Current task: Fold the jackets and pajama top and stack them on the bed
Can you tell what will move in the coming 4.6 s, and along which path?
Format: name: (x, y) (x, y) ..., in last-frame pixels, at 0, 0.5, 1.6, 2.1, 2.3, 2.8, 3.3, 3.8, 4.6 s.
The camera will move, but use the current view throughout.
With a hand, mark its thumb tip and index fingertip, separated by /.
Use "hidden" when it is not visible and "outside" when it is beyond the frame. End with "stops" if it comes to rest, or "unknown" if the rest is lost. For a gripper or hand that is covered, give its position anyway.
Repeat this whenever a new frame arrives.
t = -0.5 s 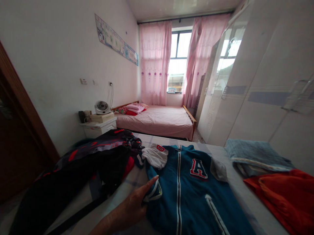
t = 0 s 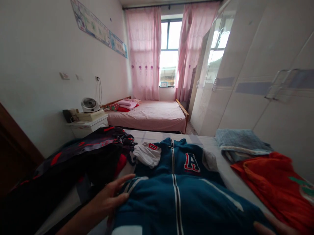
teal varsity jacket: (177, 189) (174, 173) (174, 170) (175, 184) (175, 184) (175, 172) (174, 170) (176, 171) (175, 173)
left hand: (131, 191)/(135, 175) (154, 145)/(152, 142) (162, 164)/(164, 152) (142, 190)/(146, 178) (143, 175)/(146, 169) (147, 147)/(149, 148) (161, 168)/(157, 157) (170, 162)/(172, 159) (151, 146)/(153, 147)

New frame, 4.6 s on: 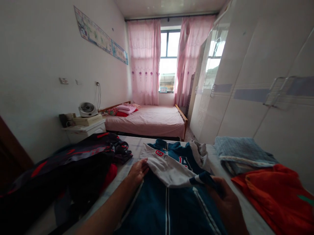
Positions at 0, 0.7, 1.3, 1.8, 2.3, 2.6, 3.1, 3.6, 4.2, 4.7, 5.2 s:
teal varsity jacket: (169, 188) (170, 189) (171, 183) (170, 178) (168, 179) (168, 182) (169, 181) (169, 183) (171, 182) (169, 185) (168, 188)
left hand: (144, 156)/(147, 157) (135, 160)/(136, 160) (169, 188)/(171, 176) stops

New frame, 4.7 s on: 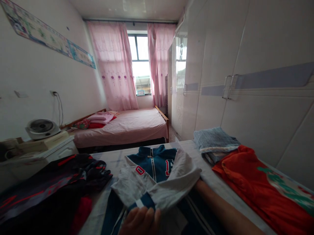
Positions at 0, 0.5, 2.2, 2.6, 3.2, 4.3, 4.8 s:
teal varsity jacket: (158, 199) (158, 201) (152, 191) outside outside outside outside

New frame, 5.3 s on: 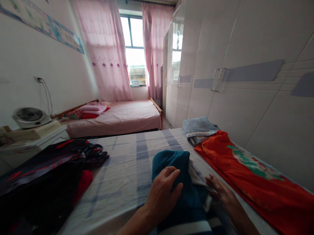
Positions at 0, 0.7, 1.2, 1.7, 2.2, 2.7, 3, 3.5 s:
teal varsity jacket: (179, 193) (175, 189) (181, 189) (181, 187) (250, 155) (235, 165) (204, 150) (204, 150)
left hand: (181, 185)/(184, 173) (163, 168)/(168, 160) (183, 188)/(182, 174) (173, 188)/(178, 178) (168, 179)/(170, 170) (174, 187)/(175, 178) (187, 229)/(185, 203) (114, 224)/(123, 208)
right hand: (214, 179)/(208, 173) (193, 182)/(193, 186) (202, 182)/(202, 184) (190, 184)/(182, 175) (261, 134)/(252, 135) (241, 156)/(235, 147) (190, 185)/(185, 175) (168, 196)/(164, 191)

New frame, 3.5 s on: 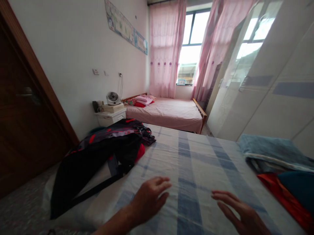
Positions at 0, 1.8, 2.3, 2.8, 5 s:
black and red hooded jacket: (98, 155) hidden hidden (172, 182) (164, 169)
right hand: (218, 204)/(211, 197) (202, 177)/(197, 170) unknown

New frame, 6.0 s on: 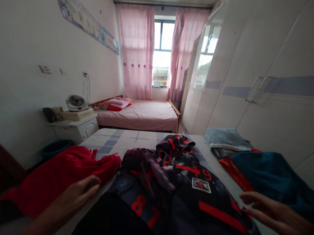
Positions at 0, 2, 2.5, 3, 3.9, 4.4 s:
black and red hooded jacket: (169, 193) (160, 186) (167, 187) (173, 188) (169, 183) (170, 183)
left hand: (101, 187)/(100, 190) (110, 206)/(108, 207) unknown
right hand: (249, 206)/(244, 198) (213, 220)/(207, 204) unknown

